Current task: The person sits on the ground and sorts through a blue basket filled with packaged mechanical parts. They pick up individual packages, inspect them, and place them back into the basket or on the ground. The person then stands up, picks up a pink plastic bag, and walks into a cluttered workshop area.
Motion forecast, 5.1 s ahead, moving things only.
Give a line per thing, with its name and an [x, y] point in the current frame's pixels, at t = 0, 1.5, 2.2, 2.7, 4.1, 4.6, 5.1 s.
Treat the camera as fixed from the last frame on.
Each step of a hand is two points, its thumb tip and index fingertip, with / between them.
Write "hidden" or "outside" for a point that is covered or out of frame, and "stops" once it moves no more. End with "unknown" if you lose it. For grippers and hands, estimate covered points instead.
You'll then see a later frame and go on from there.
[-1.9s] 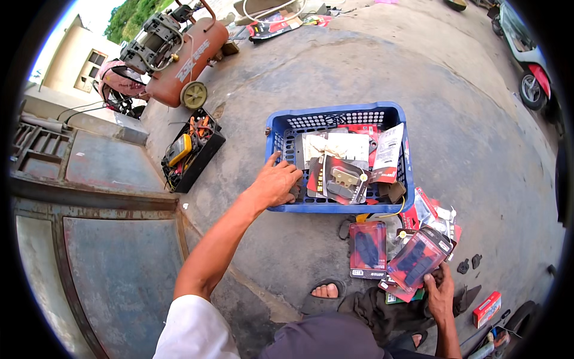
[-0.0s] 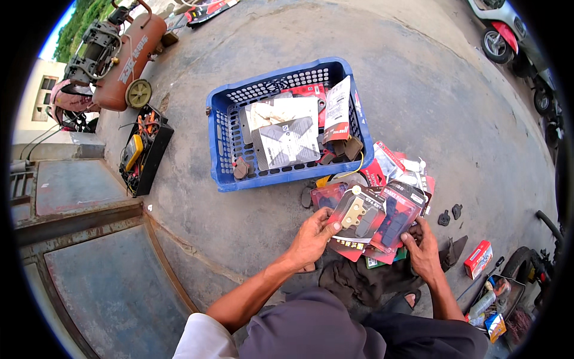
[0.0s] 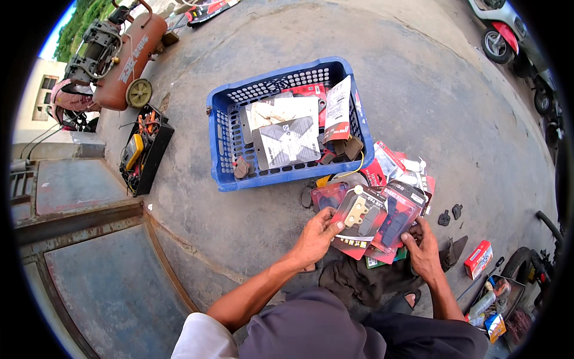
black and red pack of gold brake pads: [358, 217] hidden [352, 197] stops
red blister pack of dark brake pads: [397, 218] [400, 193] stops
red Jayier blister pack of black brake pads: [288, 144] [367, 222] [382, 231] [382, 223] stops
loose dark gray brake pad: hidden [345, 208] [369, 215] [336, 205] [349, 218] [361, 215] [370, 216]
left hand: [344, 222]/[346, 218] [340, 237]/[345, 232] [358, 236]/[364, 218] [326, 202]/[329, 197] [340, 205]/[347, 198] [353, 218]/[355, 194] [361, 217]/[363, 202]
right hand: [405, 235]/[411, 216] [413, 232]/[407, 212] [393, 243]/[399, 226] [394, 247]/[401, 228] [391, 246]/[400, 228] [389, 248]/[399, 241] [390, 250]/[401, 243]

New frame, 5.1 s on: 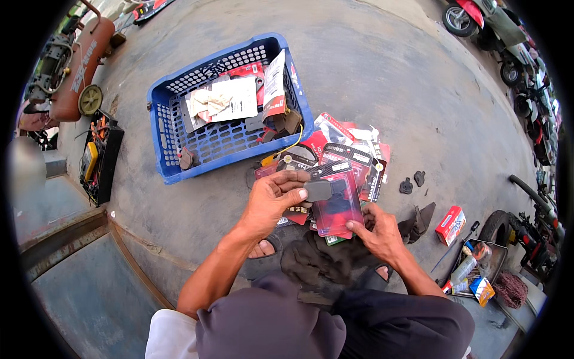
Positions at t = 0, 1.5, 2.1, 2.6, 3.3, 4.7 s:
loose dark gray brake pad: [317, 190] [351, 202] [353, 206] [354, 204] [333, 202] [347, 206]
worn black brake pad: [406, 186] [363, 205] [363, 208] [363, 204] [385, 195] [355, 207]
left hand: [306, 193]/[308, 177] [347, 211]/[344, 197] [347, 214]/[346, 200] [347, 211]/[350, 198] [326, 203]/[329, 195] [340, 204]/[347, 192]
right hand: [348, 224]/[361, 215] [355, 228]/[374, 195] [353, 231]/[373, 194] [358, 223]/[371, 192] [394, 205]/[384, 183] [363, 208]/[356, 195]

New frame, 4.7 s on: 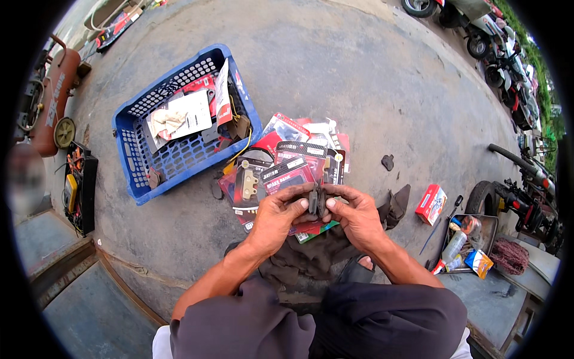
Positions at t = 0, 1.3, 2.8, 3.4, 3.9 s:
loose dark gray brake pad: [313, 202] [319, 203] [247, 195] [224, 198] [224, 198]
worn black brake pad: [321, 202] [325, 201] [377, 170] stops
white-backed pack of gold brake pads: [181, 117] [181, 117] [181, 117] [178, 117] [158, 109]
left hand: [305, 200]/[311, 187] [317, 220]/[312, 199] [240, 200]/[238, 190] [194, 139]/[186, 113] [148, 114]/[155, 115]
right hand: [329, 201]/[322, 189] [337, 198]/[317, 202] [377, 176]/[387, 164] [351, 188]/[356, 171] [350, 199]/[355, 177]

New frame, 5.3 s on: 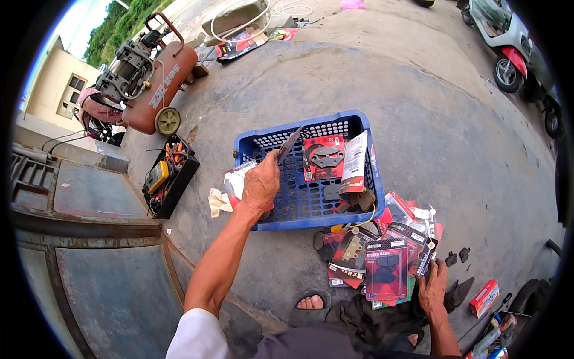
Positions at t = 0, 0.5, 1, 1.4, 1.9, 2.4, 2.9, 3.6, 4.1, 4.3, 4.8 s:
clear red blister pack of black brake pads: [289, 145] [272, 163] [268, 170] [279, 198] stops
red card of curved gray brake pads: [325, 158] [325, 158] [325, 158] [325, 158] [327, 157] [304, 163] [275, 164] hidden hidden hidden hidden
white-backed red and black blister pack: [354, 162] [354, 162] [354, 162] [354, 162] [354, 162] [354, 162] [342, 166] [288, 162] [281, 165] [277, 170] [274, 166]
left hand: [277, 163]/[275, 155] [253, 161]/[260, 163] [250, 166]/[257, 164] [246, 167]/[238, 150] [325, 172]/[323, 146] [302, 176]/[299, 151] [345, 196]/[342, 158] [271, 166]/[278, 159] [259, 167]/[264, 157] [266, 173]/[253, 150] [321, 204]/[329, 177]

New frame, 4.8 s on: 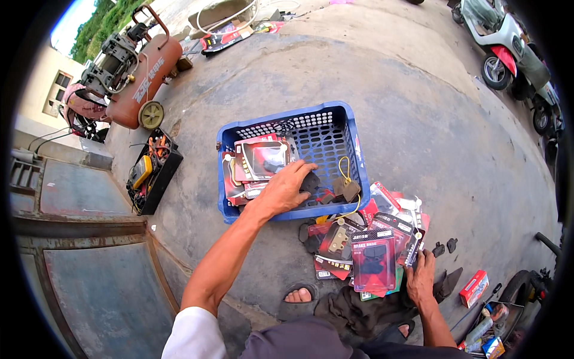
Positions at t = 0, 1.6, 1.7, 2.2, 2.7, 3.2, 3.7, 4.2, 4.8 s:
red Jayier blister pack of black brake pads: [373, 260] [373, 260] [373, 260] [373, 260] [373, 260] [373, 260] [374, 259] [387, 250] [326, 165]
brake pads tied with yellow cord: [346, 188] [299, 158] [298, 158] [301, 152] stops
small red-backed brake pad: [326, 197] [326, 197] [326, 197] [315, 189] [312, 168] [315, 165] [315, 165] [315, 165] hidden
flat gray brake pad: [310, 182] [298, 170] [299, 171] [301, 165] [301, 165] [301, 165] [301, 165] [301, 165] hidden
left hand: [306, 195]/[314, 168] [290, 167]/[289, 149] [293, 170]/[294, 151] [317, 188]/[316, 187] [314, 192]/[312, 172] [355, 267]/[345, 234] [357, 259]/[350, 230] [366, 260]/[366, 241] [339, 219]/[331, 185]
right hand: [409, 269]/[419, 251] [409, 269]/[420, 251] [410, 269]/[420, 251] [409, 269]/[420, 251] [407, 269]/[418, 252] [399, 275]/[407, 265] [394, 276]/[396, 272] [401, 273]/[401, 267] [415, 266]/[421, 255]

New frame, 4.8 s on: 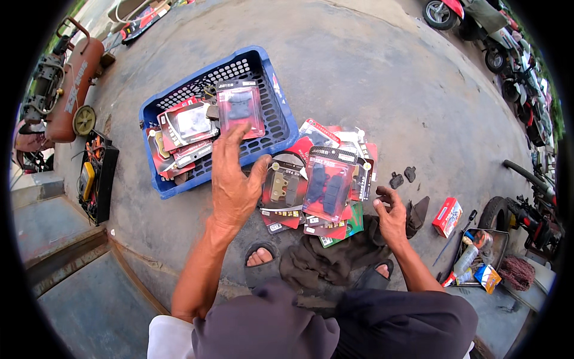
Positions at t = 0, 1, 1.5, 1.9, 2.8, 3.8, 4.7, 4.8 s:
black and red pack of gold brake pads: [283, 187] [283, 187] [283, 191] [261, 181] [226, 131] stops
red blister pack of dark brake pads: [328, 186] [228, 104] [228, 99] stops
red Jayier blister pack of black brake pads: [240, 109] [250, 125] stops
loose dark gray brake pad: [252, 199] [252, 199] [252, 199] [252, 199] [252, 199] [215, 201] [188, 155] [187, 153]
left hand: [269, 164]/[250, 129] [253, 165]/[253, 128] [279, 187]/[299, 171] [236, 170]/[234, 168] [254, 212]/[241, 182] [210, 203]/[204, 190] [183, 160]/[171, 150] [181, 159]/[171, 149]
right hand: [375, 202]/[379, 190] [368, 216]/[374, 192] stops

